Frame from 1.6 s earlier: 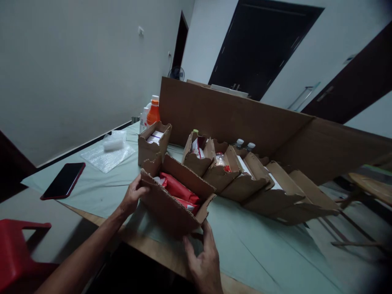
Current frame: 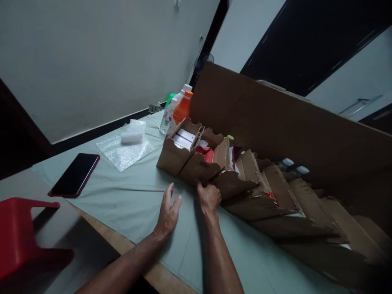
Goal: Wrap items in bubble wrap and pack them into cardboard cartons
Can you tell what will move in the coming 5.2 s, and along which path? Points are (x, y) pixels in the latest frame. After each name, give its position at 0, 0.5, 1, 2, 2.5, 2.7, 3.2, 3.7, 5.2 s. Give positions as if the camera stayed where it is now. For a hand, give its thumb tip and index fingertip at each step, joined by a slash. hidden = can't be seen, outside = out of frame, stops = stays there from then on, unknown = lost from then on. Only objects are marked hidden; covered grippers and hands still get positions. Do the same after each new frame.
cardboard carton with white and purple boxes: (179, 148) (179, 148) (174, 195) (225, 215) (250, 224) stops
long bubble wrap strip: (132, 138) (132, 138) (132, 138) (132, 138) (129, 138) (129, 141) (199, 249) (190, 246) (217, 285)
left hand: (178, 195)/(173, 184) (172, 192)/(169, 183) (131, 188)/(120, 171) (195, 208)/(198, 189) (135, 142)/(136, 133) (134, 145)/(136, 140) outside/(207, 268) (184, 245)/(184, 227) (177, 244)/(184, 226)
right hand: (198, 180)/(201, 187) (181, 156)/(185, 146) (203, 222)/(198, 225) unknown

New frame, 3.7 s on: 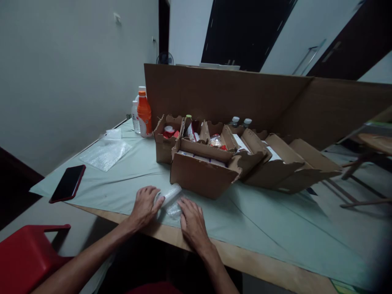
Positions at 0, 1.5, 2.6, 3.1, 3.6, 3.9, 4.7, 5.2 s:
long bubble wrap strip: (171, 200) (192, 213) (192, 217) (158, 208) (154, 209) (151, 204) (154, 186) (155, 186)
left hand: (165, 199)/(164, 189) (156, 197)/(159, 185) (149, 195)/(150, 194) (161, 169)/(165, 162) (128, 218)/(144, 208) (134, 217)/(147, 204) (148, 188)/(150, 177) (146, 189)/(147, 184)
right hand: (184, 214)/(175, 202) (249, 228)/(240, 222) (226, 223)/(227, 216) (174, 237)/(171, 216) (180, 246)/(163, 227) (166, 231)/(155, 230) (165, 197)/(162, 190) (157, 208)/(153, 202)

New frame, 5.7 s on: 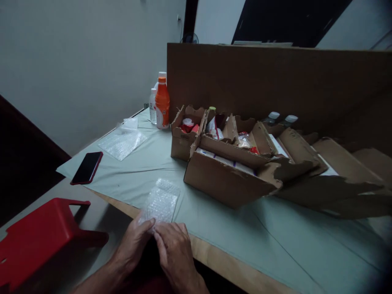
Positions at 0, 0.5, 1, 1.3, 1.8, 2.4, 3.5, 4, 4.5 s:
cardboard carton with white and purple boxes: (228, 172) (228, 172) (228, 172) (228, 172) (228, 172) (228, 172) (311, 170) (269, 153) (133, 168)
long bubble wrap strip: (160, 206) (161, 247) (180, 227) (236, 152) (221, 171) (228, 168) (166, 121) stops
left hand: (156, 219)/(159, 213) (151, 259)/(163, 230) (164, 221)/(167, 215) (214, 144)/(214, 146) (206, 160)/(208, 159) (224, 147)/(210, 157) (237, 177)/(222, 141) (214, 167)/(195, 141) (134, 198)/(107, 182)
right hand: (159, 233)/(153, 233) (173, 243)/(174, 203) (204, 235)/(207, 241) (270, 149)/(270, 150) (245, 173)/(245, 172) (269, 168)/(256, 169) (326, 207)/(322, 196) (290, 179)/(297, 174) (162, 159)/(164, 142)

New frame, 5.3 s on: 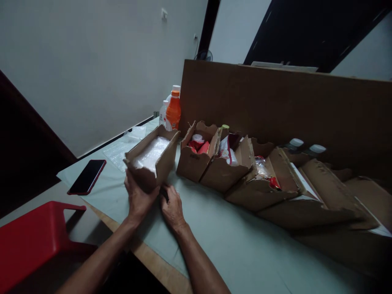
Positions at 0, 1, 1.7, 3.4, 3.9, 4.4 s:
cardboard carton with white and purple boxes: (153, 159) (174, 144) (171, 147) stops
left hand: (158, 186)/(126, 168) (170, 172)/(168, 163) (171, 243)/(174, 228) (242, 252)/(248, 244) stops
right hand: (162, 196)/(158, 186) (169, 198)/(163, 193) (158, 264)/(160, 237) unknown

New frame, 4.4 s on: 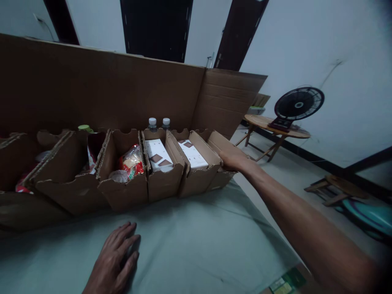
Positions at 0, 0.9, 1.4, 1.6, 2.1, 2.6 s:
small bubble wrap piece: hidden (136, 269) (136, 265) outside (133, 273) (135, 263)
folded bubble wrap piece: hidden hidden (194, 164) (152, 176) hidden hidden
small bubble wrap wad: (164, 169) (164, 169) (164, 169) (163, 168) (159, 167) (156, 165)
left hand: (134, 250)/(140, 236) (125, 274)/(132, 251) (120, 277)/(131, 254) outside/(111, 290) outside/(128, 266) (118, 286)/(121, 284)

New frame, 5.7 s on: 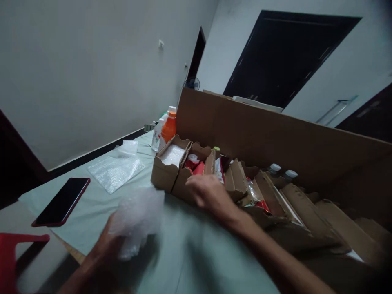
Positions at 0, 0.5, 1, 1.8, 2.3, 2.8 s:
long bubble wrap strip: (173, 155) (173, 155) (173, 155) (173, 155) (172, 146) (149, 162)
small bubble wrap piece: (136, 219) (123, 175) (135, 177) (134, 178) (132, 175) (126, 180)
rolled bubble wrap piece: (194, 158) (191, 148) (185, 129) (135, 192) stops
left hand: (137, 214)/(140, 212) (126, 171)/(118, 158) (126, 176)/(124, 166) (127, 177)/(126, 166) (125, 175)/(124, 164) (108, 173)/(104, 157)
right hand: (194, 191)/(188, 191) (189, 157)/(191, 157) (187, 139)/(187, 137) (163, 151)/(162, 154) (177, 140)/(179, 144) (131, 166)/(130, 168)

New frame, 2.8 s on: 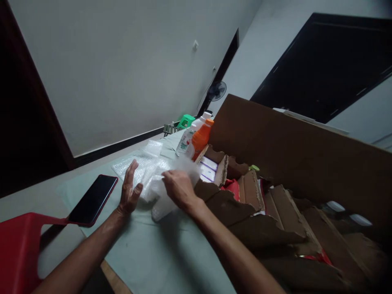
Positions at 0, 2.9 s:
right hand: (164, 178)/(162, 179) outside

